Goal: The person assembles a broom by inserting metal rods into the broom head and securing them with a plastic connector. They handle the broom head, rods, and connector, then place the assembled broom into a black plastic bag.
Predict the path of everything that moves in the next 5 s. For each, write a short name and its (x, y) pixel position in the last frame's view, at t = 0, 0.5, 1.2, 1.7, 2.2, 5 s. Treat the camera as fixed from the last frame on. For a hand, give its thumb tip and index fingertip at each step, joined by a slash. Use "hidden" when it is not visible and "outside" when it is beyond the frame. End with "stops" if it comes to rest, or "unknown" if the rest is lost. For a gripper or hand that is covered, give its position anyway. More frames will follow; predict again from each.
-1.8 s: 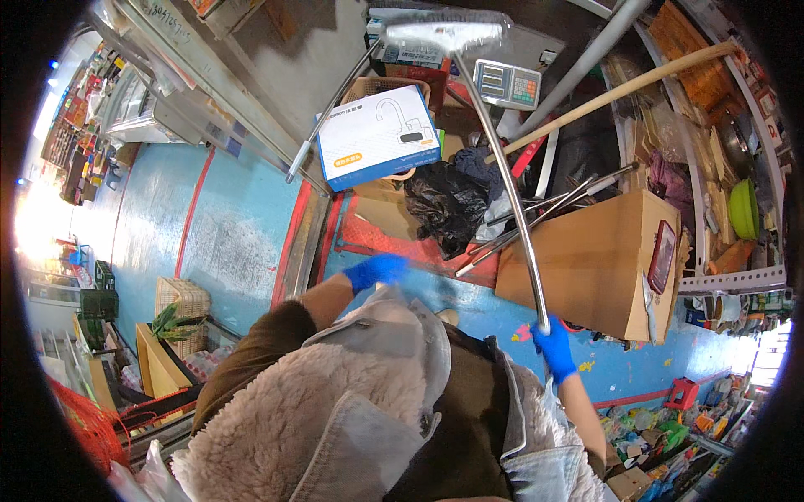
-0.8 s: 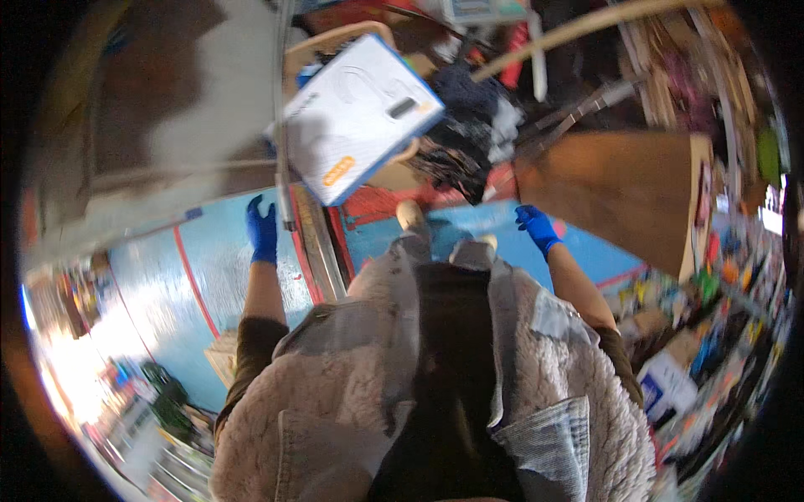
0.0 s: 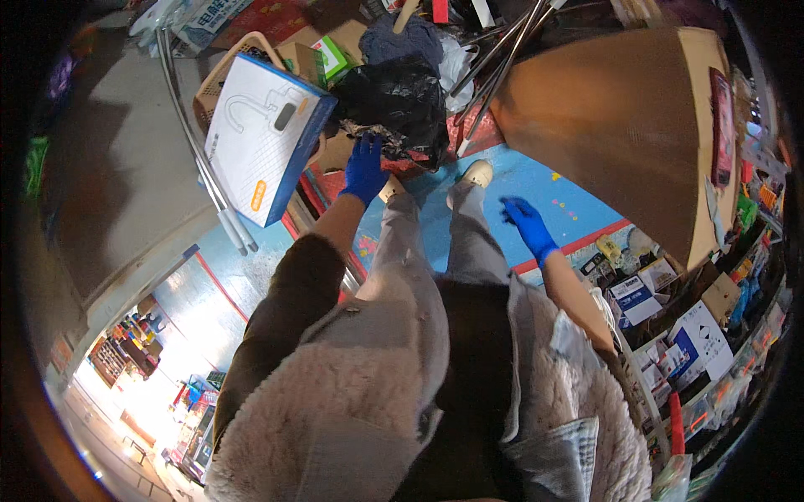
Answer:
black plastic bag: (392, 107) (416, 100) (370, 190) (368, 254) (441, 272) (141, 206)
left hand: (385, 169)/(378, 141) (372, 118)/(376, 112) (268, 166)/(286, 151) (340, 249)/(371, 244) (423, 291)/(436, 288) unknown
right hand: (508, 207)/(502, 205) (501, 223)/(496, 220) (461, 171)/(449, 146) (383, 271)/(360, 239) (474, 284)/(450, 259) unknown

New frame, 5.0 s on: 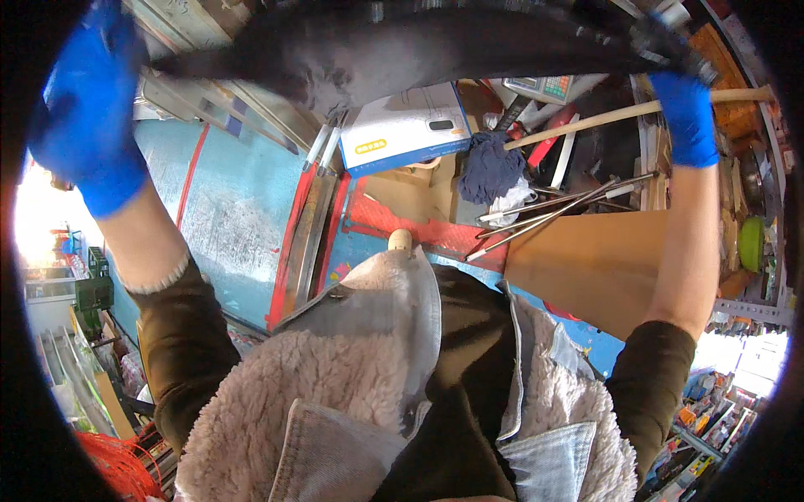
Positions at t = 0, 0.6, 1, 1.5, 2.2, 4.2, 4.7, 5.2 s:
black plastic bag: (389, 50) (426, 169) (453, 146) (411, 120) (450, 90) (440, 115) stops
white broom head in clear wrap: hidden hidden hidden hidden (434, 91) (395, 1) (463, 3) (535, 120)
right hand: (646, 56)/(644, 28) (596, 153)/(581, 144) (591, 145)/(579, 121) (512, 123)/(502, 79) (445, 149)/(438, 144) (648, 162)/(651, 149) (680, 234)/(698, 234) (669, 339)/(680, 332)

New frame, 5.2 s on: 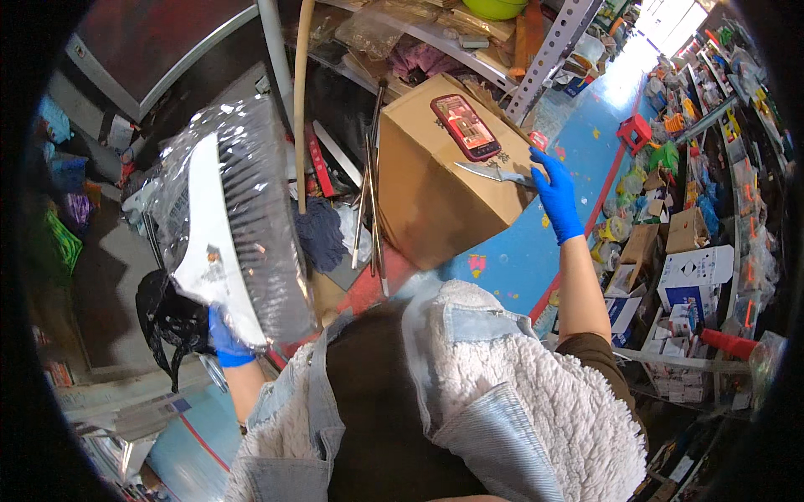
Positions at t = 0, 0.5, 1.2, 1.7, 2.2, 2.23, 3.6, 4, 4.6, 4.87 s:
white broom head in clear wrap: (226, 232) (242, 259) (293, 216) (312, 241) (314, 242) (315, 241) (325, 294) (328, 331) (302, 380) (304, 354)
steel rod with white grip: hidden hidden hidden hidden hidden hidden hidden hidden (379, 184) (366, 216)
small silver knife: (496, 173) (496, 173) (491, 182) (357, 256) (345, 254) (343, 254) (497, 174) (503, 178) stops
left hand: (219, 300)/(225, 282) (238, 333)/(246, 313) (294, 281)/(277, 248) (309, 280)/(294, 245) (308, 276)/(298, 244) (309, 276)/(298, 243) (317, 330)/(305, 305) (321, 362)/(309, 338) (305, 391)/(297, 378) (297, 380)/(291, 366)
right hand: (531, 168)/(533, 149) (445, 99)/(448, 74) (525, 191)/(522, 178) (416, 246)/(379, 240) (386, 253)/(357, 243) (383, 253)/(355, 244) (525, 184)/(520, 164) (374, 207)/(364, 190) (373, 168)/(374, 157) (369, 216)/(358, 203)

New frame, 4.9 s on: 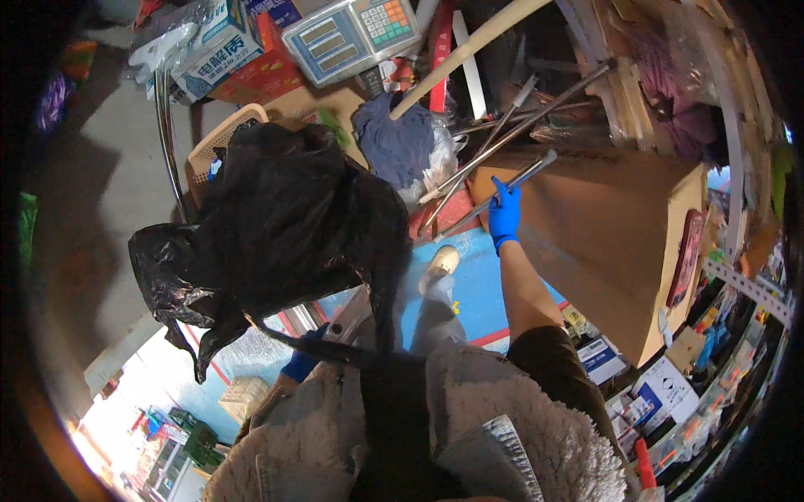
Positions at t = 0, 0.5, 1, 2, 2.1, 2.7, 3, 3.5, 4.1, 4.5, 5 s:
white broom head in clear wrap: (348, 320) (343, 313) (381, 333) (488, 381) (493, 385) (523, 411) (526, 386) (483, 345) (459, 351) (473, 372) (504, 371)
steel rod with white grip: (496, 198) (589, 331) (637, 352) (619, 496) outside outside (611, 501) outside (564, 489) (575, 481) (577, 501)
left hand: (335, 354)/(328, 329) (329, 340)/(325, 310) (369, 359)/(363, 336) (457, 397)/(472, 376) (464, 401)/(480, 379) (493, 420)/(514, 403) (499, 397)/(513, 377) (463, 366)/(470, 341) (444, 361)/(441, 362) (465, 374)/(462, 380) (486, 378)/(492, 375)
right hand: (498, 199)/(494, 177) (591, 338)/(600, 325) (651, 430)/(661, 433) outside outside outside (554, 484)/(558, 481) (564, 492)/(577, 489) (550, 476)/(557, 476) (563, 478)/(580, 467) (572, 501)/(586, 494)

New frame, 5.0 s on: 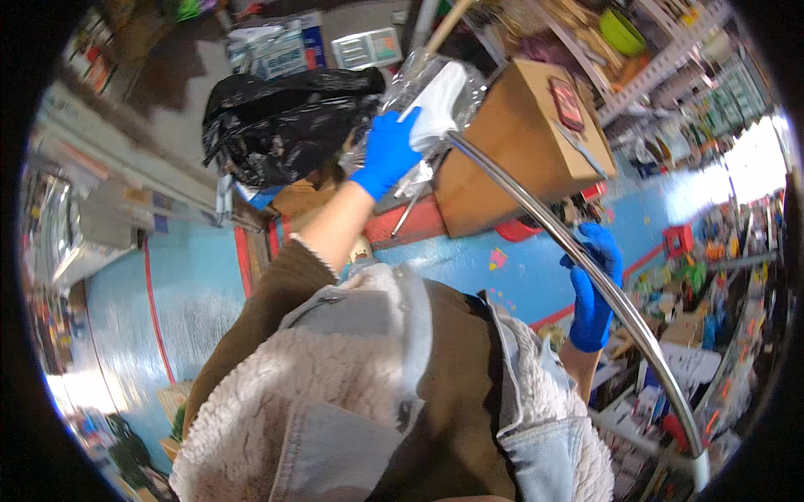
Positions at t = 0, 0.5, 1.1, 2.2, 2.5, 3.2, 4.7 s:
white broom head in clear wrap: (427, 110) (404, 242) (402, 231) hidden hidden hidden (467, 239)
steel rod with white grip: (590, 270) (645, 217) (591, 257) (555, 192) (591, 200) (566, 259) (421, 164)
left hand: (423, 152)/(419, 111) (397, 254)/(407, 241) (386, 241)/(402, 227) (471, 237)/(472, 215) (510, 256)/(481, 252) (460, 265)/(453, 260) (441, 216)/(459, 196)
right hand: (580, 263)/(587, 236) (580, 225)/(585, 210) (652, 258)/(640, 241) (556, 172)/(545, 168) (744, 199)/(711, 113) (756, 217)/(756, 147) (443, 169)/(426, 154)

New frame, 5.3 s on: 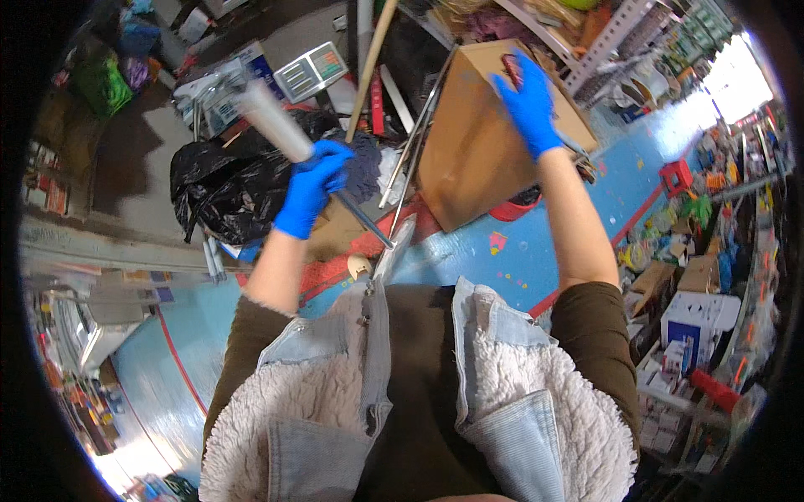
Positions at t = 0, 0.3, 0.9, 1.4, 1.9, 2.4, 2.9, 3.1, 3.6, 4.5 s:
black plastic bag: (239, 182) (239, 182) (239, 182) (239, 182) (239, 182) (239, 182) (239, 182) (239, 182) (239, 182) (255, 149)
white broom head in clear wrap: (393, 251) (366, 226) (331, 193) (258, 40) (163, 104) (150, 71) hidden hidden hidden (191, 65)
steel rod with white grip: (320, 173) (218, 220) (156, 238) (111, 79) (275, 115) (196, 169) (176, 191) (187, 197) (184, 144) (184, 144)
left hand: (341, 160)/(344, 157) (171, 207)/(176, 201) (93, 248)/(86, 228) (108, 104)/(119, 57) (281, 127)/(299, 99) (185, 183)/(189, 170) (185, 237)/(187, 236) (197, 239)/(197, 242) (187, 185)/(191, 183) (274, 189)/(274, 186)
right hand: (487, 79)/(508, 55) (499, 79)/(518, 61) (407, 214)/(399, 189) (368, 180)/(352, 175) (240, 81)/(230, 94) (177, 140)/(182, 139) (228, 184)/(217, 172) (278, 166)/(266, 155) (316, 152)/(308, 140) (279, 181)/(276, 166)

